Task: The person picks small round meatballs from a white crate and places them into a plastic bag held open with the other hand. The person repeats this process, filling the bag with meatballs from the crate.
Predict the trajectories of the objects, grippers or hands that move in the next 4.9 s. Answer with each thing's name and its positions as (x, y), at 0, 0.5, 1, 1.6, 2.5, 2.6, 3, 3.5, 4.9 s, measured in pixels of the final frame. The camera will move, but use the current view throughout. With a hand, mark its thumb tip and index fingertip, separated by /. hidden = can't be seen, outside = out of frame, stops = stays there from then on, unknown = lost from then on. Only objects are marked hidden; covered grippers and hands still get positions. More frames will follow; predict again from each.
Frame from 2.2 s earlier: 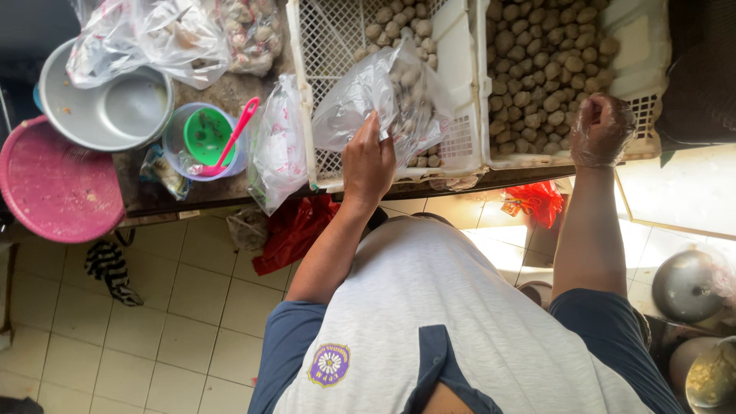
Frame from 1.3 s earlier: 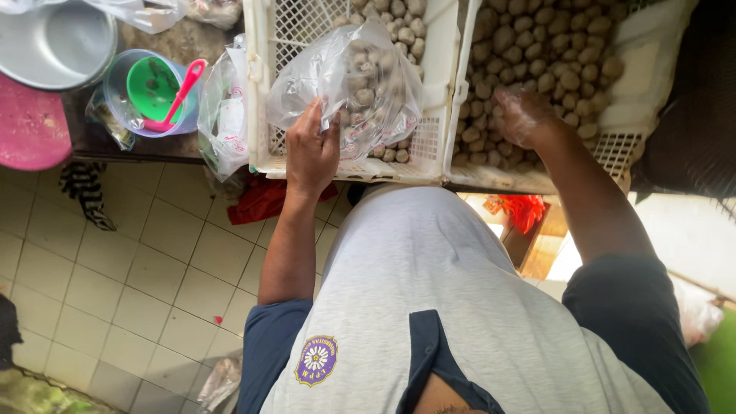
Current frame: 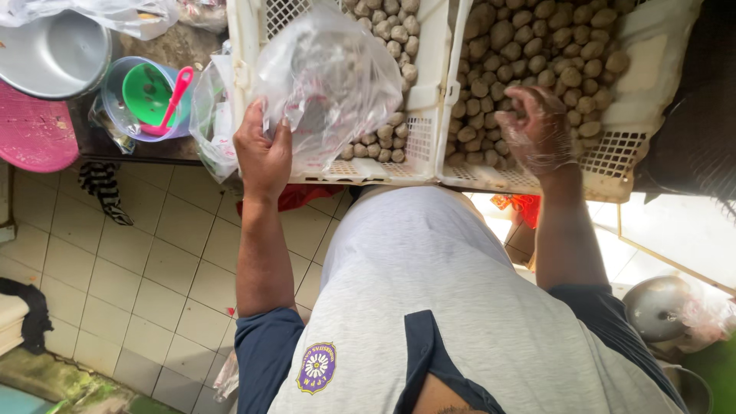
clear plastic bag: (325, 86) (311, 92) (303, 80) (303, 86) (309, 88) (312, 89) (303, 91) (307, 86) (299, 88)
left hand: (285, 120)/(277, 96) (294, 118)/(285, 92) (297, 119)/(281, 89) (295, 121)/(278, 90) (288, 106)/(277, 79) (288, 107)/(279, 79) (289, 104)/(284, 78) (286, 105)/(278, 82) (281, 105)/(276, 81)
right hand: (497, 113)/(505, 95) (399, 95)/(400, 92) (380, 112)/(383, 117) (365, 110)/(352, 116) (381, 107)/(387, 100) (384, 106)/(388, 99) (316, 91)/(319, 74) (387, 81)/(385, 79) (310, 66)/(299, 35)

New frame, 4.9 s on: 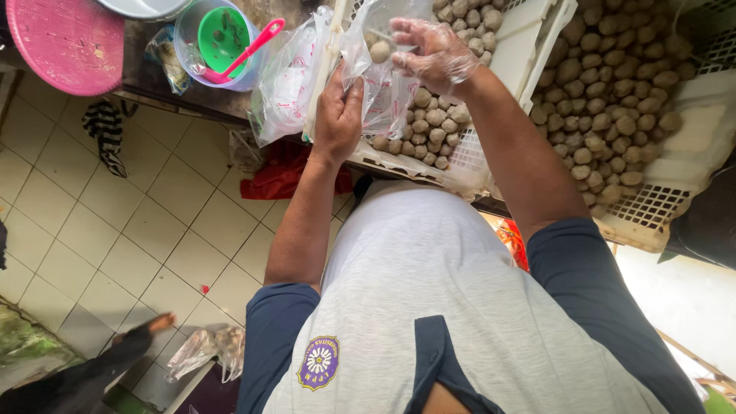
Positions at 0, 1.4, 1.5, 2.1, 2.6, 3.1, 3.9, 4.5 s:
clear plastic bag: (379, 69) (402, 72) (404, 67) (403, 70) (404, 71) (403, 86) (375, 92) (372, 91)
left hand: (359, 80)/(358, 57) (362, 87)/(357, 64) (364, 83)/(358, 58) (366, 84)/(366, 59) (372, 96)/(369, 73) (357, 103)/(353, 78) (342, 116)/(344, 82) (339, 118)/(342, 85)
right hand: (395, 51)/(391, 19) (481, 52)/(478, 43) (481, 56)/(476, 42) (463, 59)/(468, 55) (470, 63)/(470, 49) (481, 15)/(487, 14) (393, 137)/(390, 129) (378, 84)/(382, 37)

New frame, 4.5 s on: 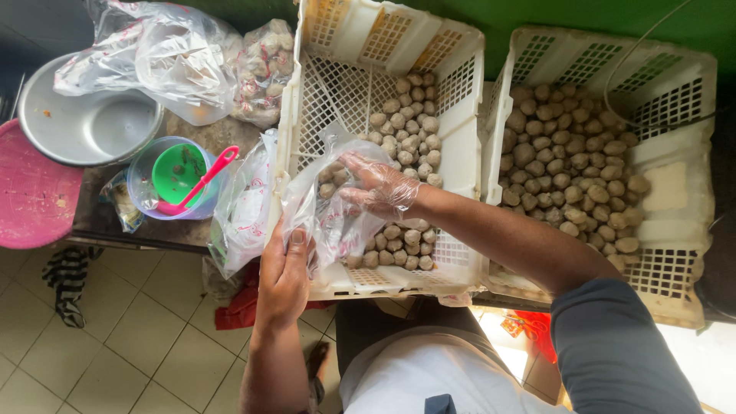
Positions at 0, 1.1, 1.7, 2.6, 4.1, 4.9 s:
clear plastic bag: (333, 201) (357, 207) (358, 201) (355, 198) (358, 200) (349, 192)
left hand: (301, 233)/(302, 200) (324, 220)/(339, 210) (309, 220)/(321, 216) (313, 225)/(318, 202) (308, 223)/(317, 198) (309, 222)/(314, 196)
right hand: (341, 194)/(339, 152) (412, 206)/(411, 195) (411, 161)/(394, 140) (418, 135)/(416, 130) (419, 153)/(409, 151) (335, 195)/(327, 183)

